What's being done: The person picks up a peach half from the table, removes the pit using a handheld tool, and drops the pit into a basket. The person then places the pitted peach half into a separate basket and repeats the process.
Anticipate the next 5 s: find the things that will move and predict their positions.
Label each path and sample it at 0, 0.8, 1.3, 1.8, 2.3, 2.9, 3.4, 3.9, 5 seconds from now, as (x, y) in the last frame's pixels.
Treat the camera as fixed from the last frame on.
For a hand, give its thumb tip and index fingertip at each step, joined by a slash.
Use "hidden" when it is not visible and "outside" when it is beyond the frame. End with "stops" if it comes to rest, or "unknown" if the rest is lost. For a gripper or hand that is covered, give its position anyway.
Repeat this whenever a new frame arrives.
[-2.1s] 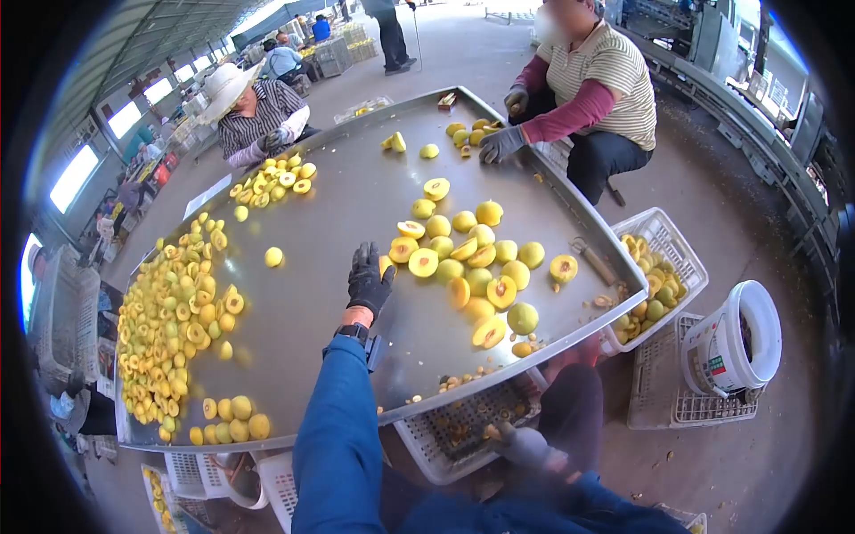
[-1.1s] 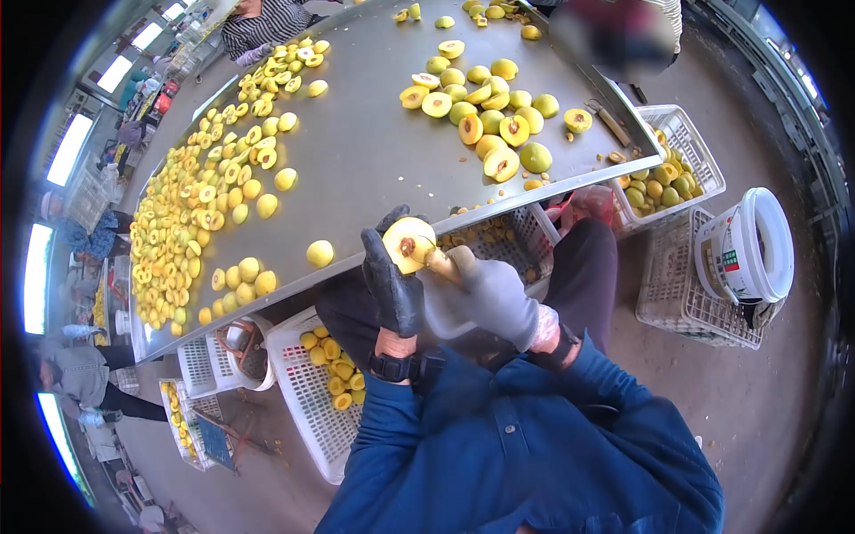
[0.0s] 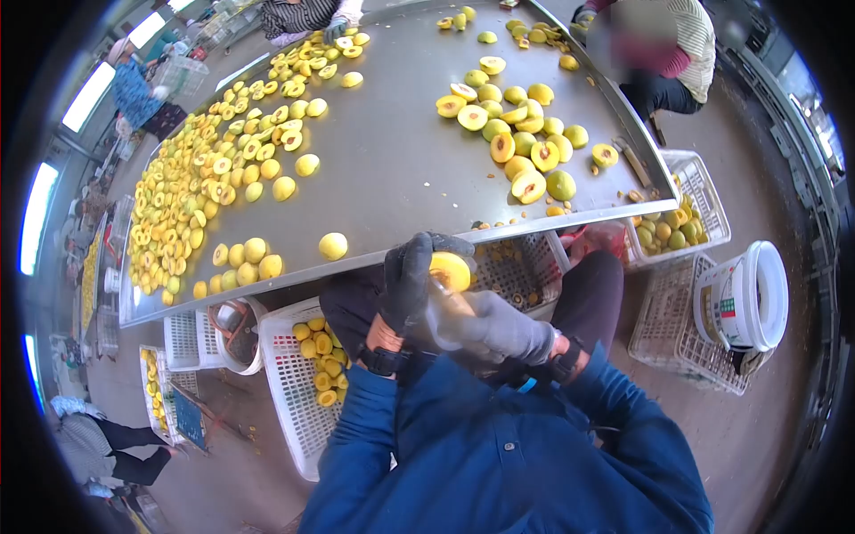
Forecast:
wooden-handled pitting tool: (452, 299) (444, 278) (427, 286) (462, 301) (492, 309) (491, 321) (456, 279) (424, 285) (510, 294)
yellow peach half: (449, 271) (420, 259) (400, 282) (458, 289) (310, 353) hidden hidden hidden hidden
yellow peach half: (333, 246) (333, 246) (333, 246) (333, 246) (333, 246) (346, 239) (352, 242) (401, 271) (324, 305)
left hand: (441, 249)/(458, 248) (379, 255)/(417, 237) (371, 279)/(398, 262) (443, 285)/(442, 263) (288, 350)/(291, 339) (357, 240)/(335, 224) (333, 234)/(347, 215) (402, 251)/(404, 241) (285, 291)/(320, 275)
right hand: (448, 326)/(444, 328) (446, 303)/(451, 287) (417, 307)/(416, 274) (450, 311)/(463, 296) (494, 319)/(497, 307) (497, 329)/(497, 319) (456, 297)/(456, 279) (440, 303)/(436, 290) (510, 305)/(518, 297)

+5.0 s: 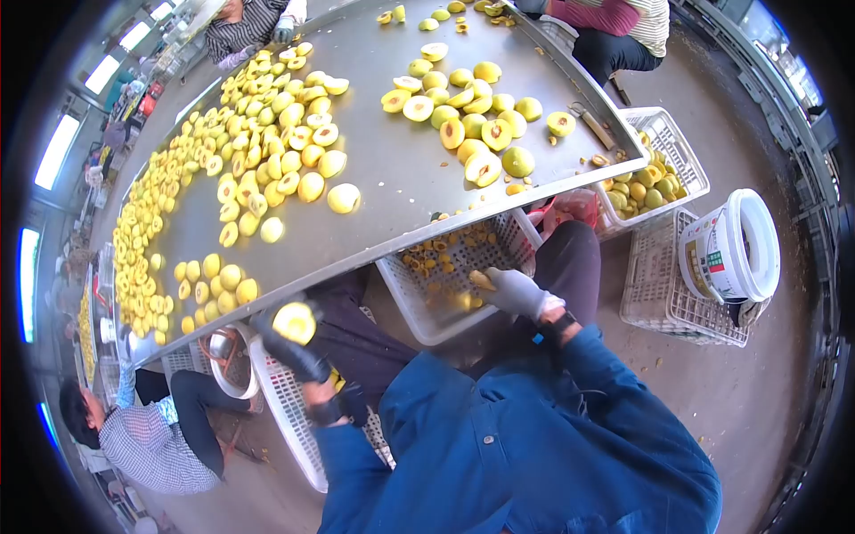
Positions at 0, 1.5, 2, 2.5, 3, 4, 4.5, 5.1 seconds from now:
wooden-handled pitting tool: (481, 280) (500, 217) (518, 250) (439, 250) (439, 272) (455, 280) (484, 280) (459, 287)
yellow peach half: (472, 151) (472, 151) (475, 162) (412, 233) (415, 253) (423, 247) hidden hidden
left hand: (253, 316)/(284, 295) (419, 196)/(409, 172) (477, 170)/(473, 145) (377, 221)/(408, 204) (385, 242)/(411, 226) (390, 231)/(434, 224) (274, 309)/(259, 303) (340, 206)/(344, 191)
right hand: (482, 292)/(490, 283) (487, 226)/(486, 218) (508, 260)/(510, 250) (442, 275)/(456, 258) (440, 297)/(449, 281) (459, 302)/(455, 316) (485, 289)/(494, 280) (457, 302)/(465, 288)

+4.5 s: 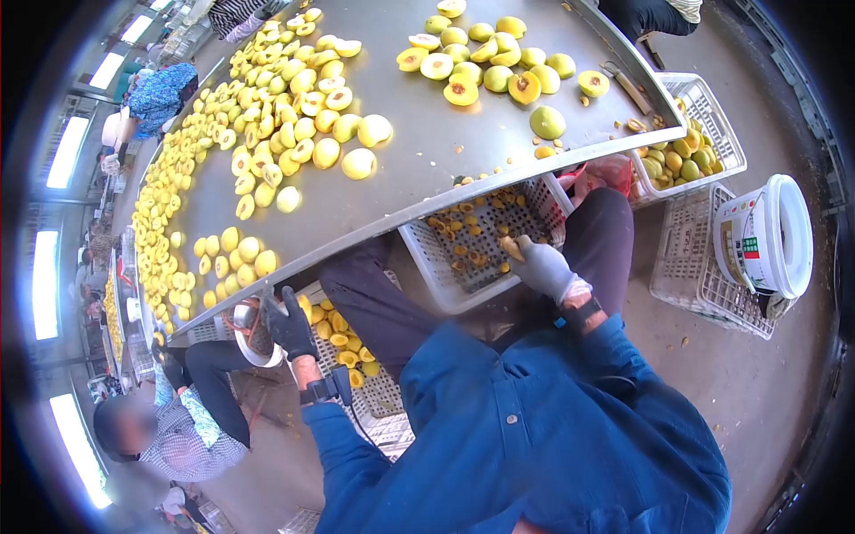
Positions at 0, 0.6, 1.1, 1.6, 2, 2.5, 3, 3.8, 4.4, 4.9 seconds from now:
wooden-handled pitting tool: (510, 248) (482, 259) (428, 260) (455, 245) (454, 239) (439, 272) (438, 267) (457, 281) (454, 304) (455, 276)
yellow peach half: (358, 164) (363, 177) (401, 249) (398, 252) (426, 275) (400, 259) (410, 254) (431, 261) (435, 285) (406, 250)
left hand: (290, 283)/(275, 277) (353, 174)/(358, 158) (360, 246)/(386, 218) (383, 263)/(387, 221) (446, 308)/(421, 231) (342, 260)/(389, 230) (363, 256)/(399, 225) (390, 229)/(433, 230) (416, 259)/(438, 257) (364, 243)/(392, 229)
right hand: (511, 258)/(521, 249) (480, 275)/(489, 260) (424, 281)/(443, 265) (432, 268)/(431, 260) (443, 267)/(434, 278) (435, 293)/(457, 278) (435, 288)/(454, 275) (452, 314)/(445, 323) (454, 332)/(450, 331) (458, 282)/(462, 270)

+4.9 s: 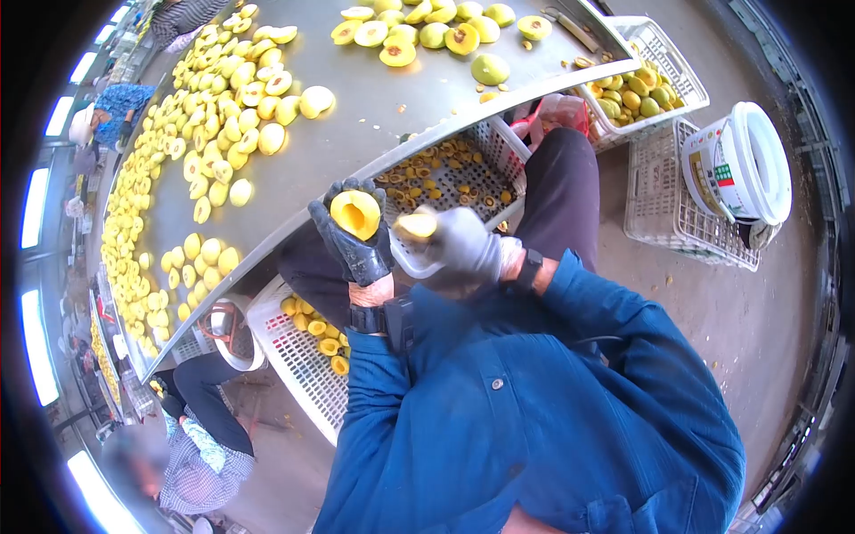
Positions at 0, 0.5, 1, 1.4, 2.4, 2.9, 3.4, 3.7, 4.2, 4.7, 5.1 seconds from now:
wooden-handled pitting tool: (412, 234) (464, 199) (461, 202) (385, 200) (390, 217) (409, 214) (416, 229) (404, 223) (464, 198) (448, 186) (430, 173)
yellow peach half: (272, 139) (272, 139) (288, 141) (319, 188) (358, 192) (384, 189) (395, 200) (367, 184) hidden hidden hidden
yellow peach half: (317, 103) (317, 103) (317, 103) (317, 103) (317, 103) (317, 103) (317, 103) (317, 103) (317, 103) (329, 101) (392, 115)
left hand: (311, 213)/(338, 193) (250, 224)/(237, 218) (299, 138)/(279, 133) (279, 189)/(309, 159) (313, 183)/(350, 163) (348, 166)/(386, 162) (363, 173)/(400, 184) (314, 182)/(361, 160) (242, 270)/(239, 267) (338, 106)/(317, 90) (340, 147)/(329, 129)
right hand: (415, 239)/(418, 226) (458, 210)/(464, 203) (457, 218)/(466, 204) (389, 223)/(398, 203) (392, 250)/(388, 236) (416, 240)/(411, 226) (416, 256)/(410, 251) (406, 238)/(399, 221) (467, 212)/(466, 201) (464, 231)/(466, 220) (427, 195)/(430, 179)

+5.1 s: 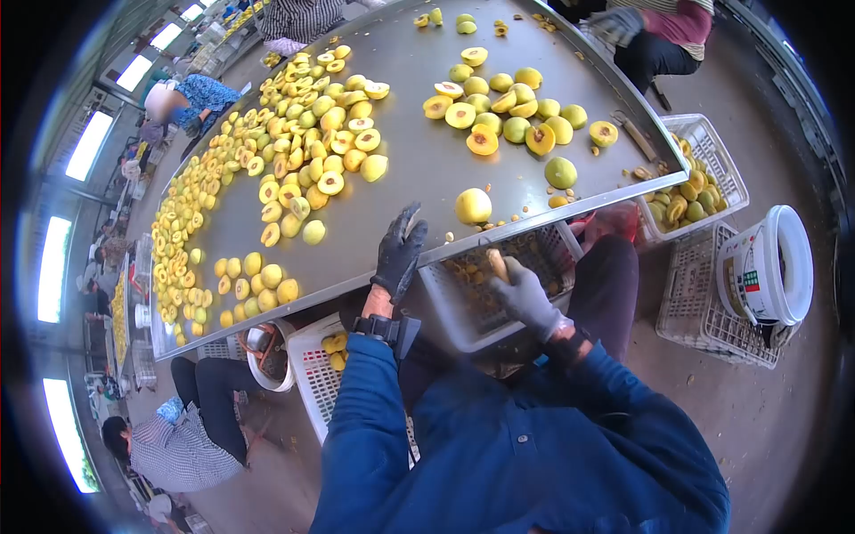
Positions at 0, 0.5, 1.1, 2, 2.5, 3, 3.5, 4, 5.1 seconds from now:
wooden-handled pitting tool: (497, 264) (538, 283) (480, 272) (475, 287) (473, 280) (465, 301) (466, 306) (473, 310) (456, 301)
yellow peach half: (473, 206) (476, 185) (456, 246) (455, 263) (461, 263) (446, 280) (450, 295) (458, 284) (428, 266)
left hand: (424, 225)/(416, 204) (481, 192)/(479, 170) (438, 239)/(446, 216) (417, 254)/(440, 236) (422, 244)/(437, 221) (400, 269)/(435, 241) (412, 270)/(449, 254) (457, 273)/(457, 251) (383, 257)/(422, 240)
right hand: (492, 284)/(495, 269) (527, 295)/(533, 284) (474, 291)/(488, 275) (477, 312)/(487, 293) (480, 307)/(488, 290) (465, 319)/(484, 306) (471, 320)/(485, 308) (472, 338)/(465, 337) (461, 311)/(460, 302)

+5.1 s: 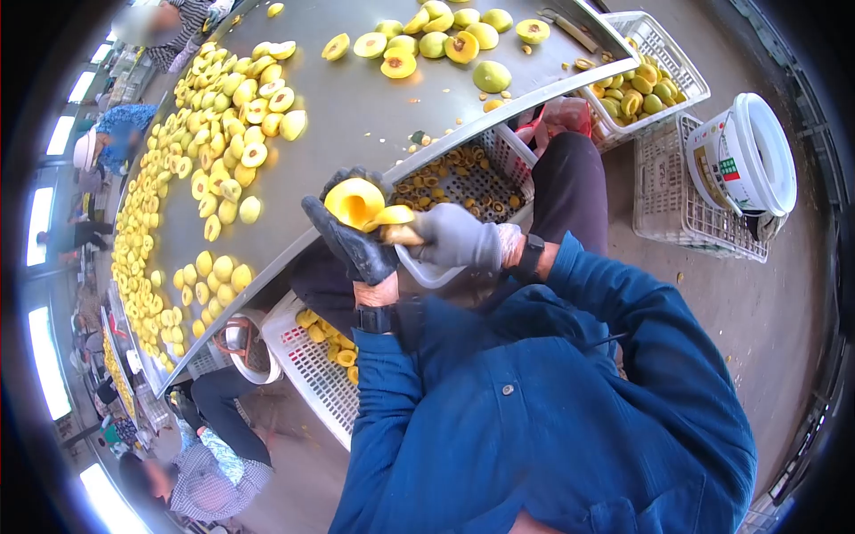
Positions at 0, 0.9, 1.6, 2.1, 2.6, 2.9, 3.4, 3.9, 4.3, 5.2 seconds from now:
wooden-handled pitting tool: (399, 235) (475, 231) (388, 205) (401, 221) (417, 259) (430, 215) (471, 211) (461, 147) (406, 210) (414, 236)
yellow peach half: (293, 124) (299, 117) (348, 190) (370, 194) (389, 232) (346, 208) hidden hidden hidden hidden
yellow peach half: hidden hidden (283, 126) (283, 126) (283, 126) (283, 126) (283, 126) (369, 126) (367, 209) (380, 210)
left hand: (305, 209)/(343, 178) (311, 117)/(291, 111) (296, 187)/(337, 155) (324, 182)/(365, 159) (341, 212)/(397, 197) (295, 215)/(331, 176) (272, 183)/(261, 175) (378, 121)/(364, 102) (331, 206)/(341, 173) (341, 209)/(349, 172)
right hand: (407, 245)/(405, 235) (479, 242)/(483, 227) (403, 227)/(392, 202) (407, 249)/(409, 243) (417, 287)/(417, 288) (441, 232)/(443, 223) (476, 223)/(482, 212) (444, 169)/(451, 148) (406, 225)/(418, 211) (417, 270)/(412, 278)

